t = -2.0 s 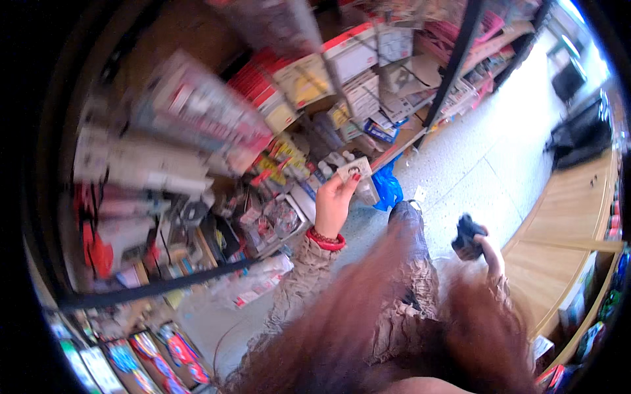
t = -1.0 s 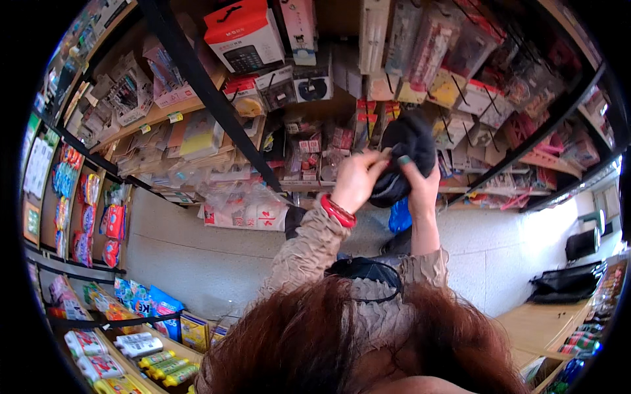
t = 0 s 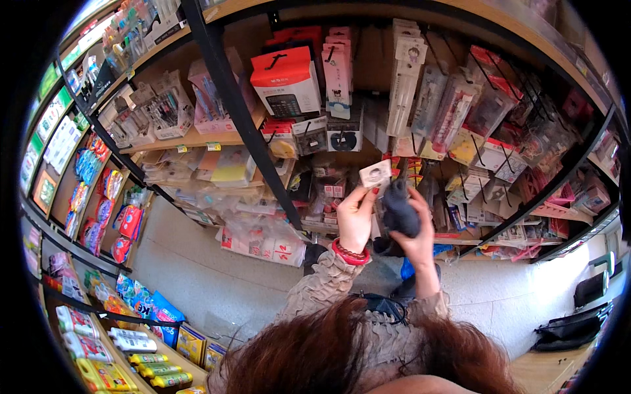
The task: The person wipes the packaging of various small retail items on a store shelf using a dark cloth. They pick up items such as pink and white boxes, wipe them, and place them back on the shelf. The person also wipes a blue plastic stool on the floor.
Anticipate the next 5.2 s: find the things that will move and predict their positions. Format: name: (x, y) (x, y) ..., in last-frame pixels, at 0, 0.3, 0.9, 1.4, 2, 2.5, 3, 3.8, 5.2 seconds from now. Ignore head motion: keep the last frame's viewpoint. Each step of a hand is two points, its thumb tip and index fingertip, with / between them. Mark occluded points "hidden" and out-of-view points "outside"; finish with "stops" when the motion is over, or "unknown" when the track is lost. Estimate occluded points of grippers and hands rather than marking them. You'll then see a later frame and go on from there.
dark cloth: (398, 213) (403, 225) (419, 229) (413, 234) (398, 239) (405, 241) (404, 243) (405, 243) (413, 250)
long white pen package with cartoon header: (377, 191) (355, 155) (363, 116) (360, 108) (360, 105) (362, 93) (362, 93) (354, 75) (353, 79)
left hand: (374, 191)/(375, 193) (341, 134)/(348, 130) (349, 83)/(356, 86) (344, 81)/(352, 82) (344, 75)/(351, 75) (347, 63)/(352, 64) (347, 65)/(349, 61) (369, 87)/(345, 79) (407, 124)/(389, 103)
right hand: (391, 232)/(407, 201) (400, 230)/(420, 208) (417, 233)/(434, 218) (412, 237)/(427, 221) (397, 250)/(412, 216) (405, 250)/(418, 222) (403, 250)/(416, 224) (403, 250)/(417, 226) (414, 247)/(424, 233)

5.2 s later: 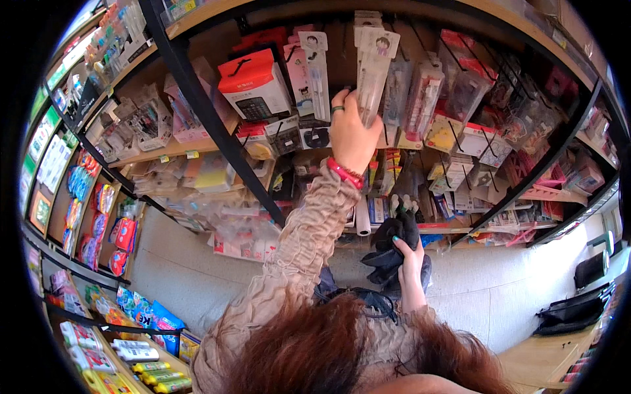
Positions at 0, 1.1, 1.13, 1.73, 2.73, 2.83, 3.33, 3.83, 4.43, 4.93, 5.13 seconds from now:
dark cloth: (396, 243) (395, 213) (393, 214) (395, 211) (397, 212) (393, 211) (391, 210) (377, 217) (371, 202) (374, 211) (368, 213)
long white pen package with cartoon header: (373, 79) (375, 210) (370, 213) (374, 219) (367, 204) (374, 203) (366, 214) (345, 204) (343, 191) (336, 191) (332, 189)
left hand: (376, 117)/(355, 97) (365, 241)/(364, 224) (364, 240)/(364, 223) (371, 239)/(373, 223) (362, 226)/(362, 212) (367, 228)/(367, 213) (362, 214)/(365, 215) (344, 200)/(349, 196) (349, 204)/(354, 207) (335, 194)/(340, 196) (330, 191)/(333, 191)
right hand: (397, 240)/(407, 226) (382, 213)/(401, 196) (381, 215)/(401, 195) (385, 205)/(393, 197) (401, 208)/(399, 199) (387, 206)/(391, 197) (378, 212)/(384, 201) (372, 227)/(380, 213) (360, 220)/(373, 202) (369, 232)/(379, 208) (369, 234)/(378, 204)

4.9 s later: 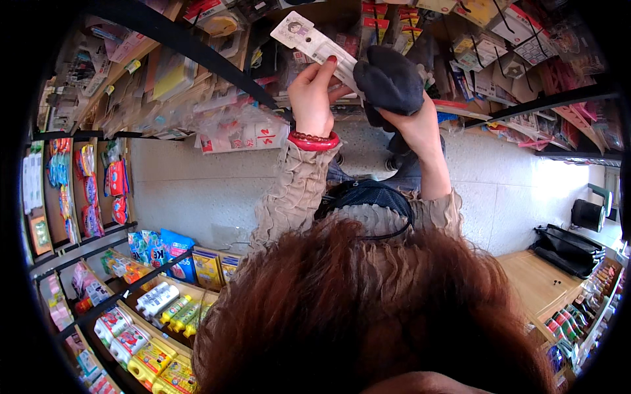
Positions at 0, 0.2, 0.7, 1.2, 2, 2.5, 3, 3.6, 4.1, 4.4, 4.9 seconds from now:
dark cloth: (388, 83) (379, 85) (408, 83) (412, 72) (422, 90) (409, 86) (408, 97) (407, 102) (405, 103) stops
long white pen package with cartoon header: (330, 56) (325, 55) (335, 56) (368, 72) (378, 93) (372, 73) outside outside outside outside outside
left hand: (329, 61)/(336, 63) (321, 57)/(326, 58) (323, 45)/(328, 47) (373, 75)/(368, 60) (373, 99)/(376, 82) (364, 78)/(363, 56) outside outside outside outside outside
right hand: (382, 111)/(394, 79) (382, 114)/(394, 74) (417, 85)/(419, 73) (404, 76)/(411, 63) (437, 75)/(434, 65) (408, 92)/(410, 79) (411, 94)/(417, 81) (415, 97)/(421, 82) (412, 98)/(417, 83) stops

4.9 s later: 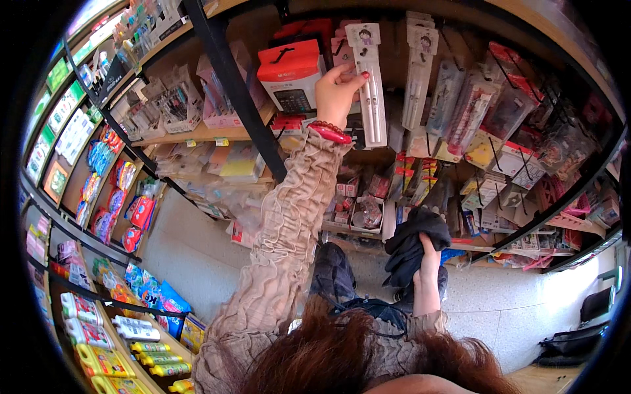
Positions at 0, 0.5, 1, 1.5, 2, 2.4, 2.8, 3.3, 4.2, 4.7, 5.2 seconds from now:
dark cloth: (415, 239) (420, 242) (418, 245) (420, 249) (420, 247) (445, 217) (441, 223) (453, 226) (430, 233) (440, 228) (443, 227)
long white pen package with cartoon header: (370, 86) (374, 66) (366, 70) stops
long white pen package with cartoon header: (418, 79) (418, 79) (418, 79) (422, 85) (426, 108) (429, 197) (419, 221) (403, 237) (415, 220) (418, 223) (421, 224)
left hand: (365, 76)/(356, 66) (373, 62)/(361, 61) (427, 96)/(403, 77) (426, 97)/(409, 84) (426, 118)/(418, 100) (413, 218)/(414, 202) (405, 239)/(413, 221) (395, 248)/(402, 228) (398, 239)/(406, 221) (388, 260)/(391, 247) (392, 257)/(398, 243)
right hand: (421, 235)/(427, 224) (428, 236)/(432, 225) (429, 238)/(431, 230) (429, 241)/(430, 233) (430, 241)/(430, 231) (458, 216)/(450, 203) (427, 216)/(436, 206) (455, 219)/(454, 211) (421, 217)/(427, 211) (441, 212)/(445, 208) (442, 208)/(442, 203)

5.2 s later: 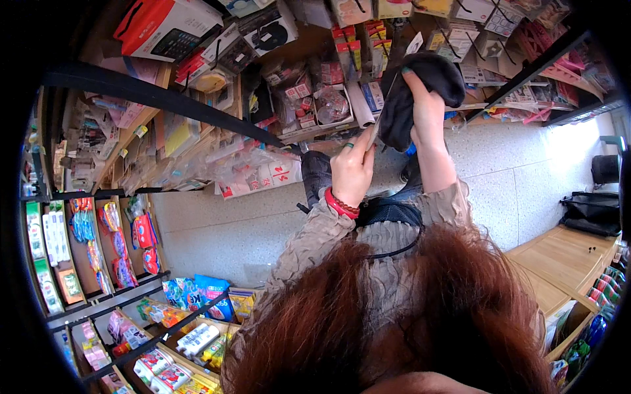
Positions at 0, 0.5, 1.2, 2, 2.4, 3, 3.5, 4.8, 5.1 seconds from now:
dark cloth: (418, 94) (404, 100) (409, 99) (385, 116) (376, 119) (370, 123) (375, 122) (403, 129) (402, 126)
long white pen package with cartoon header: (387, 98) (383, 86) (388, 72) (320, 84) (294, 92) (322, 88) (307, 95) (217, 16) (220, 4)
left hand: (371, 148)/(371, 129) (368, 148)/(368, 125) (372, 145)/(372, 119) (319, 83)/(318, 78) (293, 91)/(289, 86) (323, 101)/(318, 90) (296, 97)/(290, 88) (217, 9)/(212, 3) outside
right hand: (407, 72)/(405, 67) (386, 87)/(389, 78) (383, 102)/(390, 90) (372, 144)/(373, 126) (368, 143)/(361, 136) (363, 136)/(362, 111) (363, 136)/(365, 111) (389, 127)/(394, 112) (390, 125)/(399, 107)

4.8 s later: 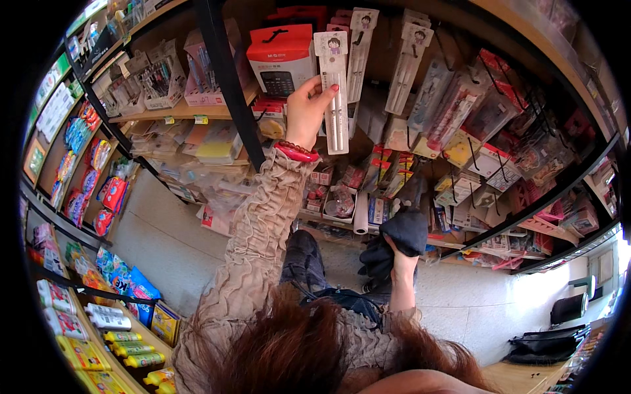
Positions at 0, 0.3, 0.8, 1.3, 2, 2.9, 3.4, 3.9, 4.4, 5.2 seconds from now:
dark cloth: (396, 240) (396, 238) (399, 241) (399, 241) (394, 236) (400, 248) (388, 245) (388, 244) (396, 242) (418, 219)
long white pen package with cartoon header: (334, 94) (346, 91) (360, 84) (359, 79) (356, 61) (362, 51) stops
long white pen package with cartoon header: (406, 70) (406, 70) (406, 70) (406, 70) (406, 70) (404, 73) (394, 93) (391, 94) (412, 85) (400, 206)
left hand: (336, 88)/(333, 79) (351, 89)/(348, 79) (361, 74)/(361, 69) (356, 70)/(356, 65) (348, 54)/(339, 48) (406, 97)/(388, 80) (381, 95)/(388, 87) (379, 107)/(378, 91) (399, 110)/(398, 90) (370, 233)/(376, 217)
right hand: (386, 235)/(396, 226) (387, 235)/(399, 224) (386, 237)/(405, 219) (386, 238)/(399, 227) (387, 233)/(401, 225) (404, 240)/(407, 234) (387, 236)/(391, 232) (387, 238)/(392, 233) (402, 237)/(402, 229) (410, 202)/(414, 197)

